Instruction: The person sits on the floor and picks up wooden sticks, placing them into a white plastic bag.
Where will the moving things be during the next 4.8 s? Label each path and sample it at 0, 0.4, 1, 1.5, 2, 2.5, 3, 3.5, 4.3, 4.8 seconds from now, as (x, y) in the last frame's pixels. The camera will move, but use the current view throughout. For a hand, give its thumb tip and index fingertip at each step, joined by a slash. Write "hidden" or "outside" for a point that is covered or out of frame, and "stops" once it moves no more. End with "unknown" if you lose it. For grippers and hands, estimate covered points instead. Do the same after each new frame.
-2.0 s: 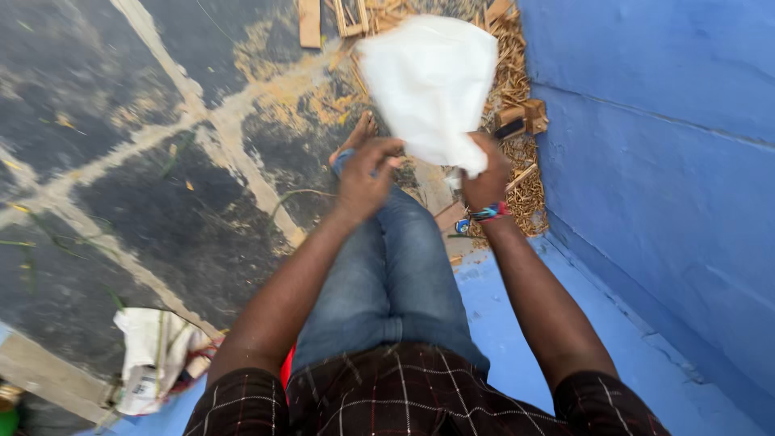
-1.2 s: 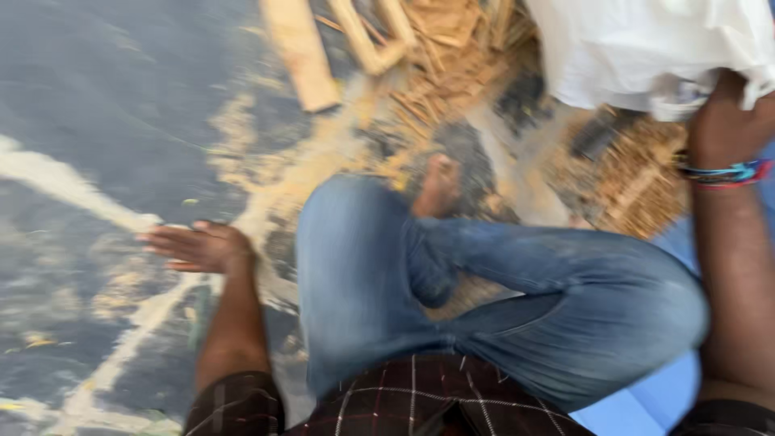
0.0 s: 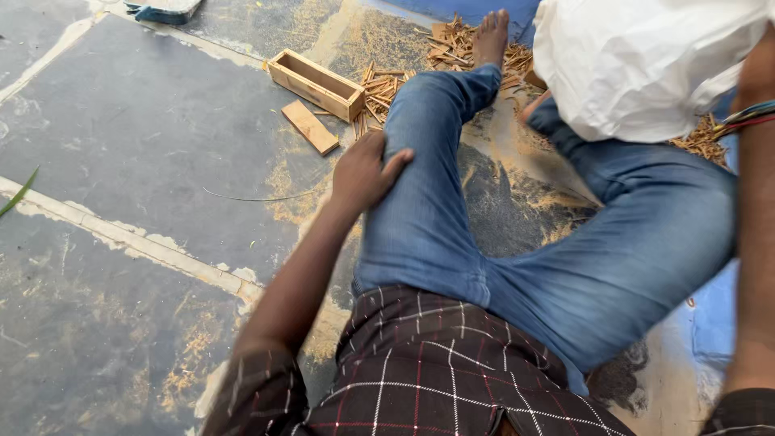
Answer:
white plastic bag: (636, 67) (676, 76) (602, 78) (605, 101) (608, 79) (623, 53) (582, 33) (611, 40) (587, 46) (583, 31)
open rectangular wooden box: (315, 85) (315, 85) (367, 47) (357, 31) (346, 0) outside outside stops
left hand: (397, 154)/(379, 159) (404, 199)/(387, 201) (435, 60)/(428, 46) (399, 63)/(402, 27) (377, 56)/(383, 32) (435, 46)/(438, 7) (566, 70)/(559, 13) (500, 106)/(470, 98) (468, 147)/(425, 149) (494, 42)/(485, 39)
right hand: (745, 14)/(740, 3) outside (679, 82)/(695, 68) (680, 95)/(686, 82) (677, 65)/(686, 61) (692, 44)/(700, 22) (586, 36)/outside (672, 20)/outside (634, 15)/outside (684, 10)/(694, 4)

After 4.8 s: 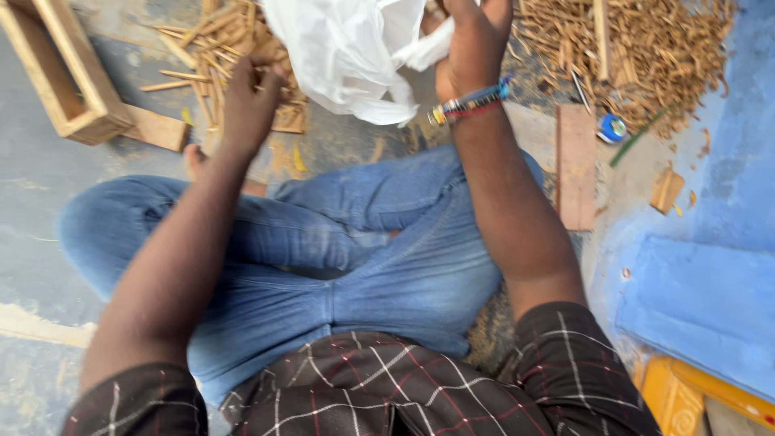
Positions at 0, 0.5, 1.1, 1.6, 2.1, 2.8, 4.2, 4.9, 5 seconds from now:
white plastic bag: (345, 55) (350, 53) (368, 63) (294, 45) (158, 6) (80, 80) (190, 61) (100, 51) (96, 47)
bunch of wooden sticks: hidden hidden hidden hidden hidden hidden (296, 60) (312, 78) (323, 74)
left hand: (281, 74)/(278, 65) (347, 111)/(293, 46) (297, 102)/(309, 66) (288, 107)/(304, 84) (32, 27)/outside (51, 47)/(26, 21) (142, 26)/(169, 40) (145, 18)/(166, 1) (148, 28)/(170, 5)
right hand: outside (400, 67)/(403, 43) (353, 133)/(335, 115) (336, 106)/(324, 67) (220, 47)/(185, 11) (293, 99)/(274, 40) (304, 109)/(286, 54) (315, 95)/(299, 62) (324, 95)/(312, 60)

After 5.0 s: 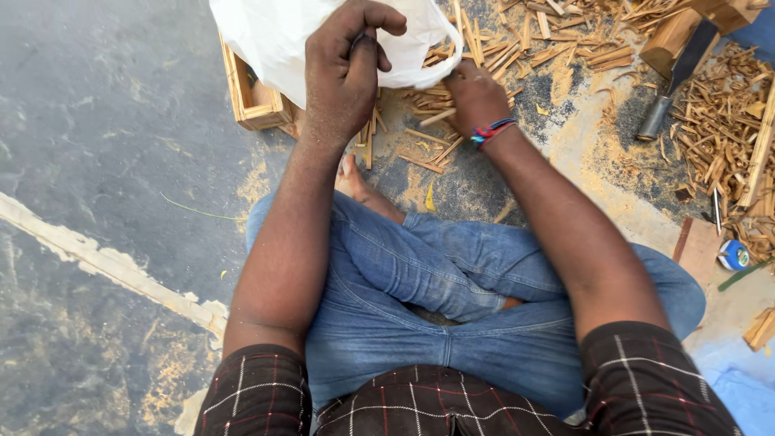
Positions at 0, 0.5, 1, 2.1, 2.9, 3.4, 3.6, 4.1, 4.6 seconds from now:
white plastic bag: (315, 42) (330, 33) (386, 53) (439, 73) (457, 94) (486, 108) (488, 76) outside outside
bunch of wooden sticks: (451, 97) (505, 109) (461, 169) (441, 84) hidden hidden hidden hidden hidden
left hand: (362, 37)/(394, 22) (403, 88)/(438, 80) (459, 155)/(494, 152) (379, 65)/(399, 69) (309, 21)/(316, 2) (386, 17)/outside outside outside outside
right hand: (443, 117)/(446, 82) (512, 139)/(517, 94) (452, 144)/(433, 130) (507, 64)/(482, 53) (563, 99)/(551, 99) (599, 81)/(581, 89) (616, 88)/(596, 83) (492, 129)/(492, 105) (463, 107)/(464, 105)

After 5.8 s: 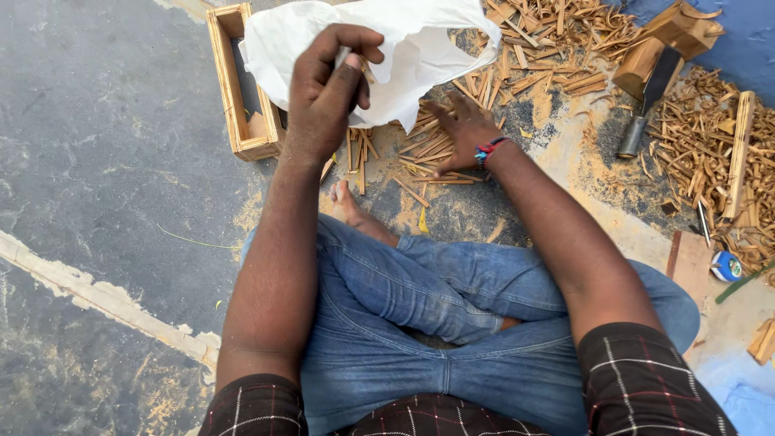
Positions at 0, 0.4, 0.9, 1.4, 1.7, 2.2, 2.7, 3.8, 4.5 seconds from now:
white plastic bag: (369, 61) (366, 49) (371, 83) (389, 92) (351, 81) (357, 117) (407, 143) (426, 145) (408, 124)
bunch of wooden sticks: (434, 145) (435, 138) (433, 143) (438, 141) (472, 122) (493, 230) (510, 232) hidden hidden
left hand: (358, 57)/(376, 41) (371, 61)/(390, 49) (366, 66)/(379, 71) (388, 72)/(392, 92) (378, 83)/(406, 74) (435, 164)/(453, 161) (494, 163)/(511, 178) (316, 53)/(322, 56) (338, 42)/(349, 68)
right hand: (437, 180)/(428, 107) (441, 181)/(424, 123) (440, 152)/(426, 117) (446, 140)/(441, 109) (464, 134)/(470, 100) (489, 163)/(483, 167) (470, 165)/(458, 156) (422, 255)/(419, 246) (431, 179)/(430, 168)

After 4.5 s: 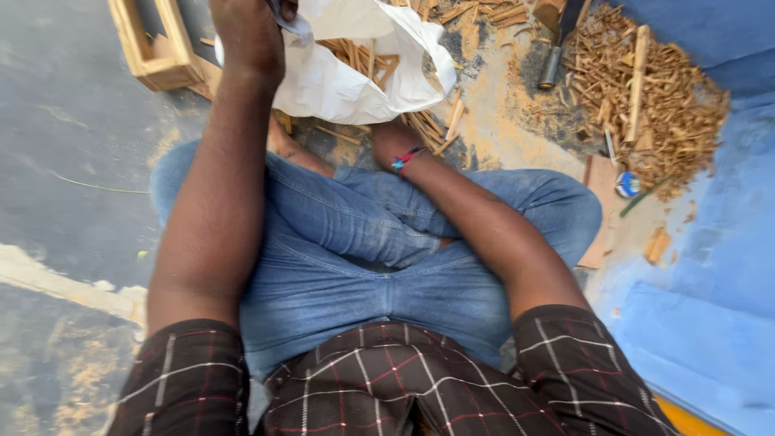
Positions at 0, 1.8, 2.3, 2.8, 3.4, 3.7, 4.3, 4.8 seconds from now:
white plastic bag: (345, 63) hidden (227, 15) (305, 106) (313, 102) (315, 102) (342, 106) (332, 88)
bunch of wooden sticks: hidden (419, 135) (421, 136) (420, 124) (422, 131) (423, 127) (439, 93) (388, 166)
right hand: (376, 137)/(375, 127) (429, 176)/(462, 120) (416, 158)/(438, 97) (426, 155)/(442, 111) (426, 145)/(439, 124) (428, 142)/(438, 122) (433, 91)/(441, 72) (380, 161)/(364, 155)

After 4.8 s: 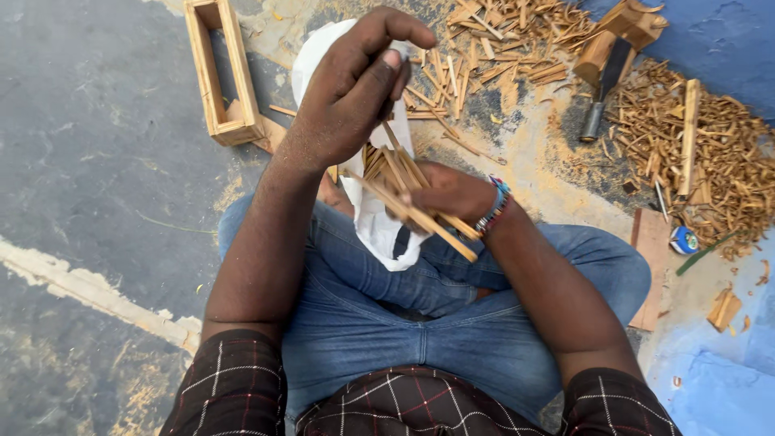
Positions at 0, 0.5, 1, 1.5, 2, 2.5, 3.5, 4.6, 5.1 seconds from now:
white plastic bag: (357, 133) (365, 97) (342, 85) (276, 63) (256, 68) (236, 82) (250, 83) (241, 95) (259, 86)
bunch of wooden sticks: (412, 200) (419, 158) hidden hidden hidden hidden hidden hidden hidden
bunch of wooden sticks: hidden hidden hidden (436, 105) (430, 108) (399, 100) (410, 107) (410, 112) (407, 96)
left hand: (389, 55)/(421, 41) (440, 84)/(463, 71) (219, 12)/(241, 28) outside outside outside/(245, 23) outside/(245, 26) (238, 7)/(265, 45) (238, 2)/(263, 21)
right hand: (404, 195)/(388, 189) (394, 127)/(402, 93) (476, 67)/(460, 74) (448, 93)/(472, 74) (450, 117)/(443, 102) (391, 97)/(397, 65) (414, 99)/(415, 90) (410, 135)/(422, 112) (418, 122)/(412, 95)

